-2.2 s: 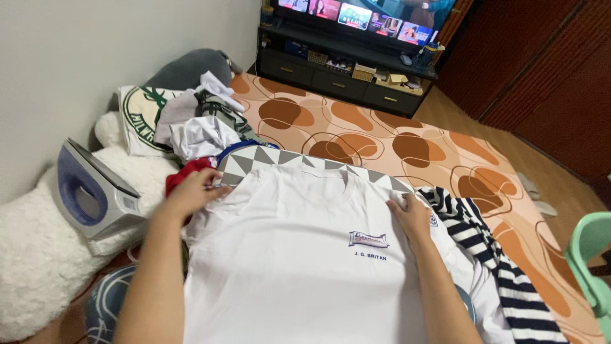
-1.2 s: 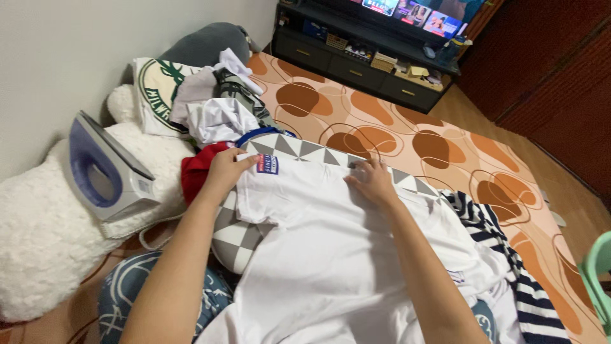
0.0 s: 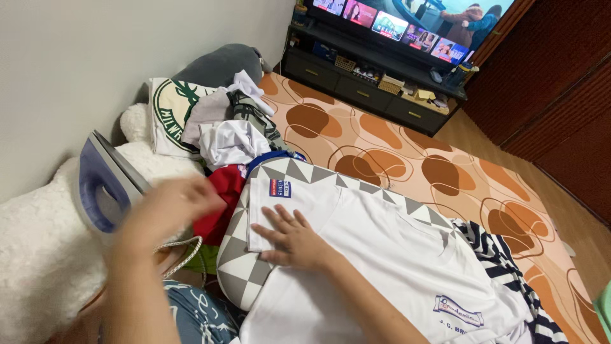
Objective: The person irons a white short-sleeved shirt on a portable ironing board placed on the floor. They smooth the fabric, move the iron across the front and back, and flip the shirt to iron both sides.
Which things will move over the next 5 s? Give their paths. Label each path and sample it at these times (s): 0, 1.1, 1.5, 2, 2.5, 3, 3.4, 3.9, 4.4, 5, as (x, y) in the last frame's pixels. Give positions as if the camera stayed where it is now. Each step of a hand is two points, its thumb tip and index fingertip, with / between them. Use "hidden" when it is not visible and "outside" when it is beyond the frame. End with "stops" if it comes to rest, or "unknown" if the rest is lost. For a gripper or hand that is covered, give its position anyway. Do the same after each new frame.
white short-sleeved T-shirt with logos: (382, 277) (382, 296) (386, 315) (370, 304) (369, 297) (364, 302) (366, 301) (364, 298) (364, 307) (363, 299)
purple and white iron: (113, 186) (139, 181) (269, 205) (305, 228) (302, 241) (324, 215) (300, 237) (323, 217) (287, 226) (293, 208)
left hand: (213, 207)/(205, 205) (130, 179)/(130, 180) (268, 177)/(246, 199) (330, 202)/(302, 199) (328, 212)/(296, 211) (345, 184)/(324, 183) (324, 209)/(286, 220) (342, 190)/(319, 187) (313, 204)/(278, 201) (315, 180)/(284, 180)
right hand: (260, 260)/(254, 224) (290, 280)/(299, 243) (294, 299)/(300, 272) (366, 242)/(368, 222) (369, 237)/(375, 215) (369, 237)/(374, 217) (371, 239)/(375, 218) (371, 238)/(375, 217) (372, 240)/(377, 220) (382, 230)/(384, 210)

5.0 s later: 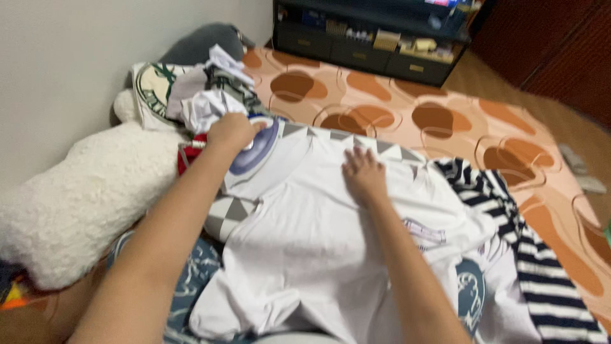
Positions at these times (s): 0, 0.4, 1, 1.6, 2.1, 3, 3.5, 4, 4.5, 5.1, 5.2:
white short-sleeved T-shirt with logos: (334, 229) (344, 239) (350, 230) (354, 237) (349, 237) (350, 238) (343, 240) (340, 244) (342, 242) (341, 251) (345, 251)
purple and white iron: (251, 150) (291, 203) (332, 162) (316, 196) (322, 174) (323, 173) (315, 192) (335, 201) (361, 205) (362, 216) (333, 219)
left hand: (268, 124)/(244, 130) (315, 178)/(287, 186) (343, 137)/(340, 142) (332, 171)/(319, 181) (332, 152)/(329, 158) (346, 159)/(327, 155) (339, 175)/(315, 174) (357, 202)/(337, 189) (386, 198)/(364, 187) (390, 210)/(365, 202) (357, 203)/(335, 205)
right hand: (345, 167)/(348, 150) (357, 146)/(364, 145) (373, 149)/(379, 149) (362, 151)/(369, 152) (368, 151)/(373, 150) (369, 154)/(373, 153) (410, 186)/(418, 177) (427, 178)/(428, 176) (429, 179)/(431, 176) (432, 182)/(436, 178) (431, 188)/(435, 179)

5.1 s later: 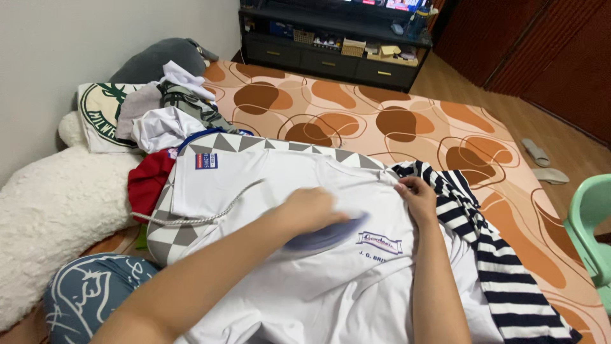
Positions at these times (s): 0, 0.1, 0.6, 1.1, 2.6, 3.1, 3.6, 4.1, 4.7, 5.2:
white short-sleeved T-shirt with logos: (310, 263) (314, 263) (318, 254) (315, 252) (310, 252) (310, 254) (297, 246) (293, 243) (293, 243) (295, 248)
purple and white iron: (320, 229) (289, 235) (295, 176) (271, 229) (294, 169) (277, 228) (194, 192) (236, 166) (228, 182) (204, 165)
left hand: (347, 221)/(323, 214) (312, 217)/(292, 220) (306, 150)/(300, 156) (287, 205)/(269, 212) (310, 149)/(296, 152) (295, 208)/(275, 211) (217, 172)/(196, 170) (254, 145)/(240, 143) (244, 159)/(227, 163) (215, 144)/(199, 148)
right hand: (397, 186)/(400, 181) (395, 192)/(399, 183) (325, 212)/(327, 189) (324, 210)/(332, 186) (330, 207)/(341, 185) (333, 205)/(345, 184) (299, 215)/(301, 192) (273, 204)/(280, 181) stops

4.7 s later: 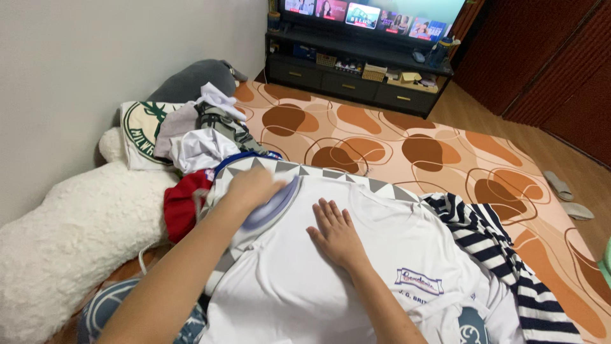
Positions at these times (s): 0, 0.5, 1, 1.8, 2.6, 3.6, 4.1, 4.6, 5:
white short-sleeved T-shirt with logos: (329, 272) (329, 277) (321, 278) (333, 263) (334, 255) (323, 287) (344, 294) (339, 290) (306, 312)
purple and white iron: (267, 205) (243, 185) (159, 183) (148, 137) (164, 130) (230, 144) stops
left hand: (285, 183)/(266, 186) (256, 165)/(238, 168) (156, 184)/(145, 190) (145, 156)/(145, 157) (163, 149)/(157, 145) (204, 178)/(193, 146) (308, 267)/(309, 229) (265, 208)/(264, 202) (79, 255)/(85, 237)
right hand: (310, 229)/(318, 205) (310, 228)/(315, 204) (307, 229)/(313, 205) (271, 196)/(279, 177) (240, 175)/(255, 164) (290, 248)/(282, 228) (429, 241)/(445, 225) (426, 221)/(427, 217) (456, 260)/(449, 246)

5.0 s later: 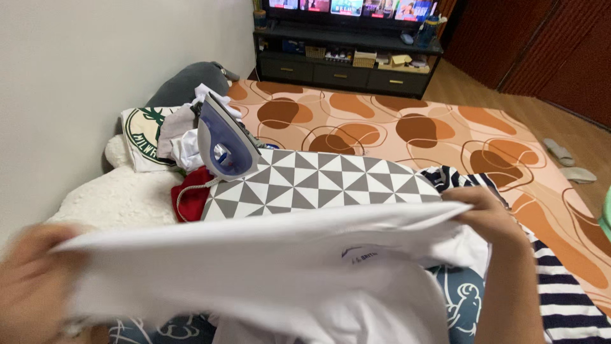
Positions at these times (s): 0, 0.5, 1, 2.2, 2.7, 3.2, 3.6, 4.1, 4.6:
white short-sleeved T-shirt with logos: (305, 272) (263, 265) (263, 273) (285, 246) (281, 245) (275, 249) (268, 254) (276, 247) (276, 248)
purple and white iron: (227, 140) (227, 140) (227, 140) (227, 140) (227, 140) (227, 140) (212, 135) (138, 119) (160, 127)
left hand: (103, 238)/(106, 223) (173, 209)/(162, 200) (316, 192)/(309, 177) (319, 158)/(311, 151) (356, 274)/(351, 252) (193, 167)/(176, 164) (208, 147)/(199, 147) (134, 136)/(127, 143) (154, 137)/(139, 148)
right hand: (441, 217)/(435, 206) (357, 191)/(368, 196) (389, 233)/(401, 222) (408, 172)/(416, 178) (401, 211)/(414, 220) (382, 200)/(389, 189) (286, 173)/(297, 165) (269, 163)/(275, 164) (297, 163)/(301, 160)

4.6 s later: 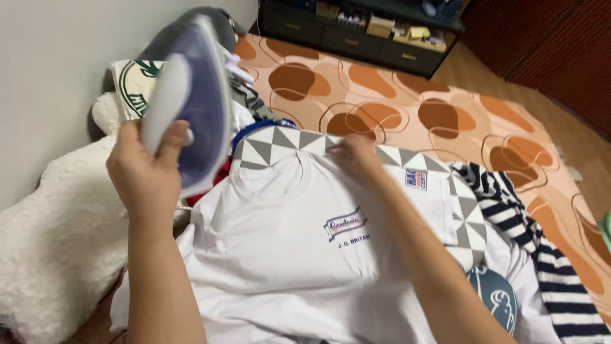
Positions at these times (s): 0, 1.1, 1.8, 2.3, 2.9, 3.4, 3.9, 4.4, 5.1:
white short-sleeved T-shirt with logos: (301, 248) (311, 258) (309, 257) (307, 263) (312, 267) (315, 263) (320, 257) (317, 259) (319, 261)
purple and white iron: (191, 105) (343, 213) (357, 212) (394, 195) (423, 204) (411, 183) (426, 189) (429, 186) (437, 218)
left hand: (189, 122)/(162, 131) (352, 187)/(334, 187) (370, 187)/(352, 193) (424, 185)/(395, 171) (449, 203)/(431, 198) (435, 173)/(421, 169) (449, 175)/(434, 173) (450, 173)/(434, 171) (452, 201)/(436, 195)
right hand: (332, 155)/(335, 151) (428, 185)/(434, 180) (442, 185)/(450, 186) (450, 181)/(452, 180) (453, 184)/(456, 184) (453, 184)/(455, 183) (454, 184)/(456, 183) stops

